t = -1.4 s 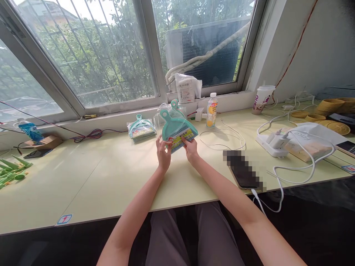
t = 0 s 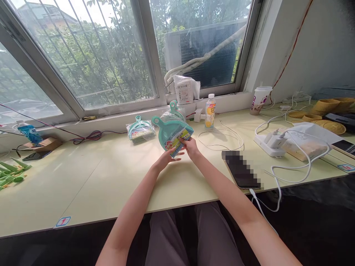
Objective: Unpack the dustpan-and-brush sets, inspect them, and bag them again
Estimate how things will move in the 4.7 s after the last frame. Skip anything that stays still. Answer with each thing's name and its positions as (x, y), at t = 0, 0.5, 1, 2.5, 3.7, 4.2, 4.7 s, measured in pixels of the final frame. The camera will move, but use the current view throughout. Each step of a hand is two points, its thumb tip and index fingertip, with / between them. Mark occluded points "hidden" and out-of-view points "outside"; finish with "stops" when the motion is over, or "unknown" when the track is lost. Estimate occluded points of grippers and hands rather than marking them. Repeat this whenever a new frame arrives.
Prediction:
bagged teal dustpan-and-brush set: (172, 136) (172, 135) (171, 135) (164, 139) (174, 140) (178, 136) (172, 135)
left hand: (176, 147)/(180, 143) (172, 145)/(171, 139) (170, 144)/(170, 138) (159, 145)/(159, 140) (170, 150)/(158, 137) (178, 157)/(176, 144) (165, 146)/(159, 138)
right hand: (178, 138)/(181, 136) (182, 135)/(182, 136) (179, 135)/(178, 136) (182, 142)/(178, 136) (185, 141)/(186, 133) (190, 139)/(192, 133) (183, 138)/(186, 132)

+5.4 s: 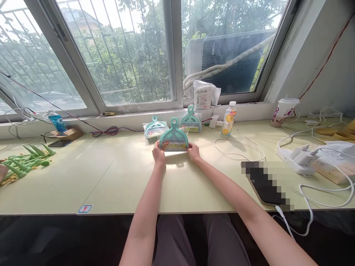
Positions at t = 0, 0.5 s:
bagged teal dustpan-and-brush set: (174, 140) (156, 130)
left hand: (163, 148)/(161, 141) (147, 136)/(142, 132)
right hand: (185, 148)/(183, 145) (168, 136)/(167, 132)

